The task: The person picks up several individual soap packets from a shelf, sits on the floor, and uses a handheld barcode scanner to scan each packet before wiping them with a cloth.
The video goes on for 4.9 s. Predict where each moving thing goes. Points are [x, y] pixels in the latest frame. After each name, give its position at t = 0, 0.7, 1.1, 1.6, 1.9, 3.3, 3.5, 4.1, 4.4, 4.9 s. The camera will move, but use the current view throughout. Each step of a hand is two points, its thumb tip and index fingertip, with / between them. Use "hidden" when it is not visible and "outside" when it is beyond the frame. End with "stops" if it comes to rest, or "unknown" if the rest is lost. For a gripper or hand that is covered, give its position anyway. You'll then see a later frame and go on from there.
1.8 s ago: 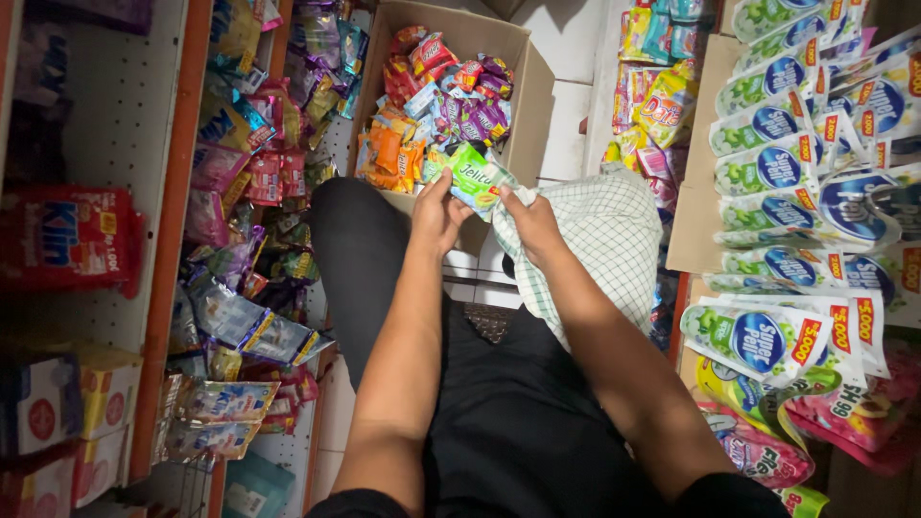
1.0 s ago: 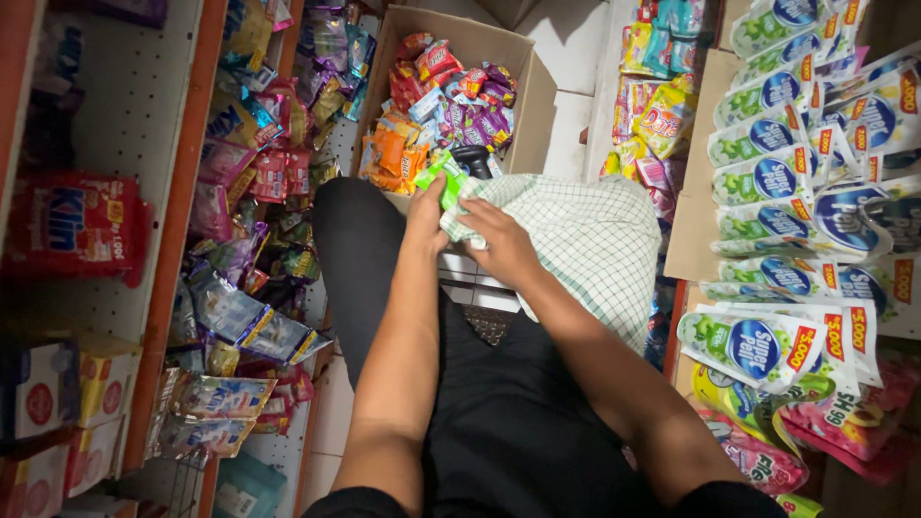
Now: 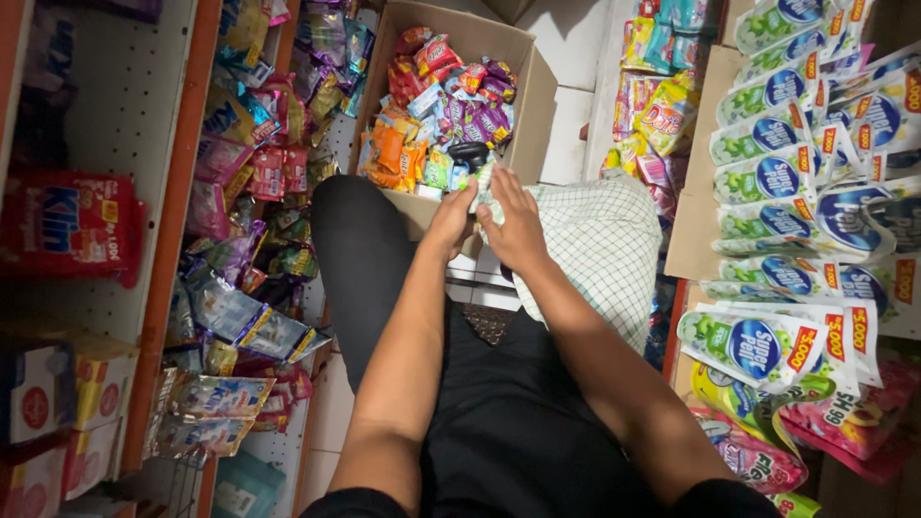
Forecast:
green Jelita soap packet: [475, 181] [469, 167] [476, 170] [445, 173] [461, 171] [459, 186] [469, 187] [443, 182] [462, 188] [443, 172]
left hand: [473, 182]/[490, 188] [449, 173]/[468, 178] [460, 174]/[479, 180] [418, 168]/[444, 162] [444, 168]/[466, 173] [477, 189]/[471, 173] [481, 191]/[476, 177] [448, 174]/[445, 165] [464, 182]/[460, 173] [444, 173]/[447, 165]
right hand: [479, 207]/[493, 175] [454, 234]/[464, 195] [460, 226]/[479, 179] [456, 230]/[468, 186] [452, 242]/[461, 193] [503, 197]/[498, 190] [490, 207]/[490, 206] [504, 199]/[510, 193] [496, 205]/[492, 185] [450, 244]/[455, 205]

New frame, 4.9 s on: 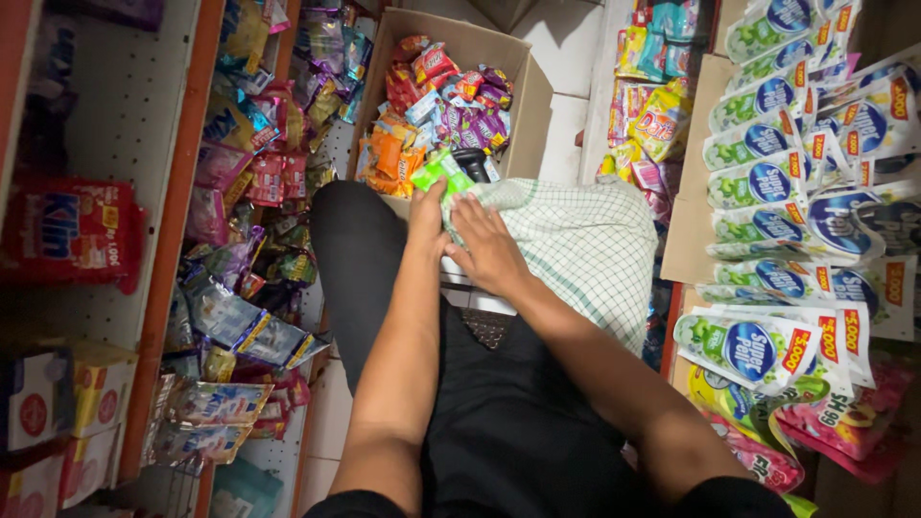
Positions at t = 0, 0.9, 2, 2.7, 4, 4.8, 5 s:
green Jelita soap packet: [442, 177] [471, 176] hidden [456, 181] [483, 183] [496, 210] [491, 218]
left hand: [444, 178]/[446, 170] [454, 178]/[471, 178] [438, 171]/[475, 171] [467, 182]/[472, 177] [483, 197]/[489, 187] [501, 219]/[509, 214] [497, 225]/[507, 219]
right hand: [449, 248]/[454, 209] [463, 230]/[472, 189] [464, 226]/[473, 188] [487, 210]/[484, 210] [495, 208]/[496, 189] [518, 192]/[510, 193] [501, 204]/[500, 199]

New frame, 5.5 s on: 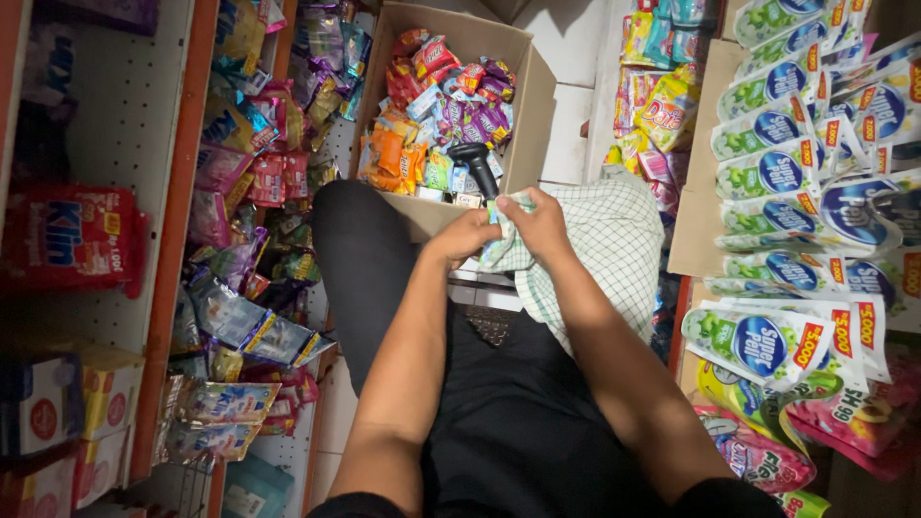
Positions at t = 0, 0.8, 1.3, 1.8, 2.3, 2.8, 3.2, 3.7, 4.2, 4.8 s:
green Jelita soap packet: [494, 219] [491, 195] [476, 178] [498, 202] [472, 170] [484, 189] [458, 173] [479, 182] [485, 191] [466, 187]
left hand: [500, 233]/[507, 233] [470, 185]/[485, 195] [449, 174]/[467, 168] [473, 179]/[492, 186] [448, 173]/[468, 171] [455, 177]/[476, 177] [428, 171]/[451, 162] [441, 172]/[466, 167] [453, 177]/[468, 183] [462, 186]/[460, 170]
right hand: [501, 203]/[508, 206] [513, 187]/[503, 198] [509, 190]/[502, 192] [536, 180]/[528, 186] [472, 222]/[470, 198] [495, 196]/[508, 168] [452, 238]/[466, 193] [494, 197]/[511, 164] [505, 196]/[501, 195] [520, 243]/[532, 215]

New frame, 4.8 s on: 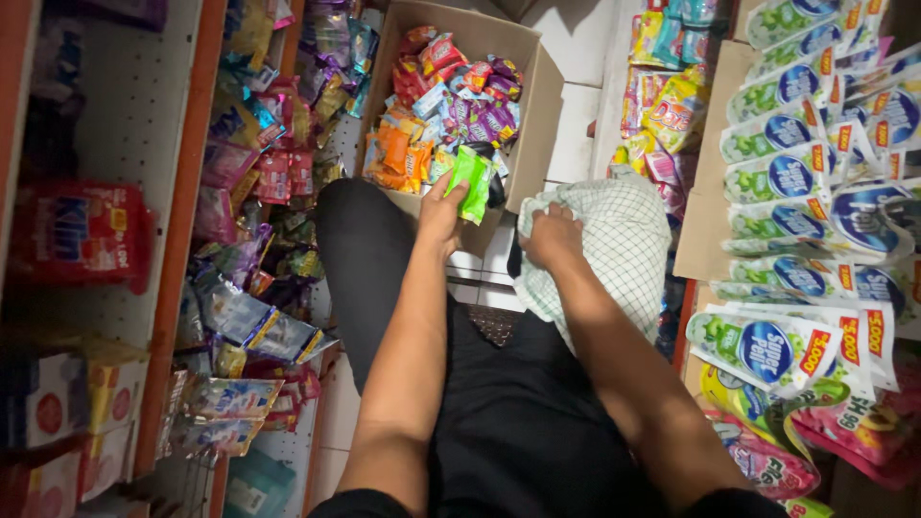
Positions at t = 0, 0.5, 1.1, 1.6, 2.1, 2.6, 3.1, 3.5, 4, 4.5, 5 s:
green Jelita soap packet: [469, 184] [471, 181] [465, 175] [467, 177] [476, 186] [487, 198] [483, 175] [491, 183] [514, 178] [501, 196] [494, 174]
left hand: [466, 183]/[463, 166] [474, 198]/[465, 169] [467, 201]/[455, 158] [464, 194]/[464, 173] [457, 187]/[467, 183] [473, 182]/[485, 187] [462, 175]/[477, 171] [466, 177]/[485, 175] [507, 203]/[507, 181] [475, 184]/[479, 186] [469, 172]/[470, 179]
right hand: [523, 240]/[536, 212] [536, 245]/[539, 240] [526, 277]/[522, 272] [548, 197]/[543, 205] [532, 204]/[536, 198] [472, 225]/[488, 178] [462, 230]/[479, 178] [496, 199]/[520, 162] [510, 196]/[512, 180] [510, 196]/[503, 182] [510, 175]/[502, 169]

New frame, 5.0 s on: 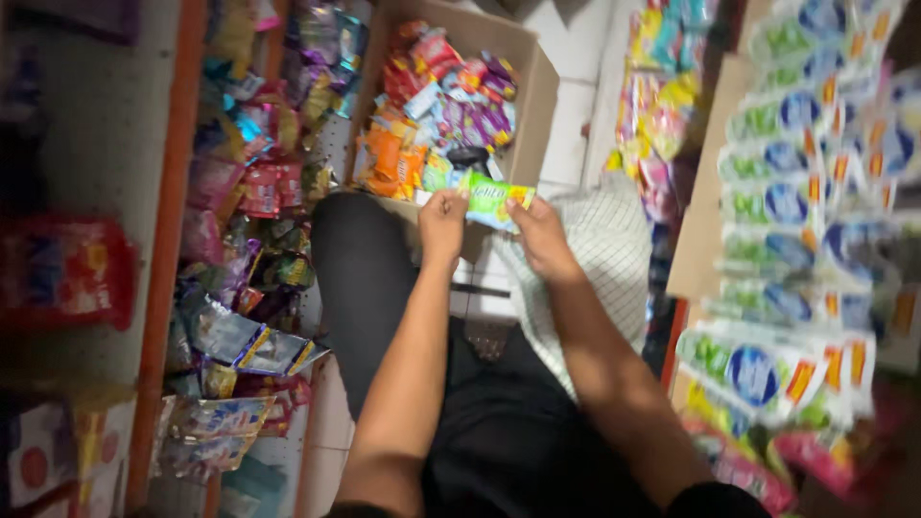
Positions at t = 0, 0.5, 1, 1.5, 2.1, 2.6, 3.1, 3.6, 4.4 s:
green Jelita soap packet: [495, 200] [348, 264] hidden hidden hidden hidden hidden hidden hidden
white and green checkered cloth: [593, 262] [593, 262] [593, 262] hidden hidden hidden [585, 274] [595, 284] [588, 246]
left hand: [469, 197]/[470, 203] [335, 280]/[337, 281] outside unknown
right hand: [511, 203]/[504, 195] [359, 253]/[347, 252] unknown

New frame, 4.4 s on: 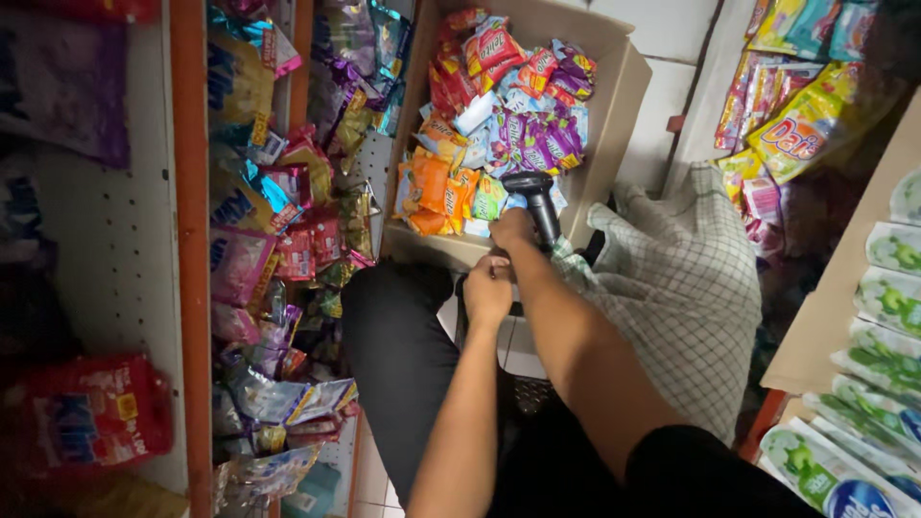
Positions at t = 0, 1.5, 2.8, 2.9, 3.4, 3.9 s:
green Jelita soap packet: [488, 197] [494, 267] [508, 273] [505, 274] [512, 268] [505, 273]
white and green checkered cloth: [669, 302] [682, 338] [680, 324] [680, 328] [684, 336] [668, 338]
left hand: [499, 262]/[502, 260] [487, 274]/[504, 257] [510, 281]/[515, 272] [506, 281]/[512, 273] [511, 273]/[519, 268] [499, 279]/[508, 279]
right hand: [491, 223]/[504, 225] [561, 352]/[575, 329] [588, 373]/[583, 356] [572, 380]/[577, 359] [577, 394]/[582, 371] [639, 275]/[624, 273]

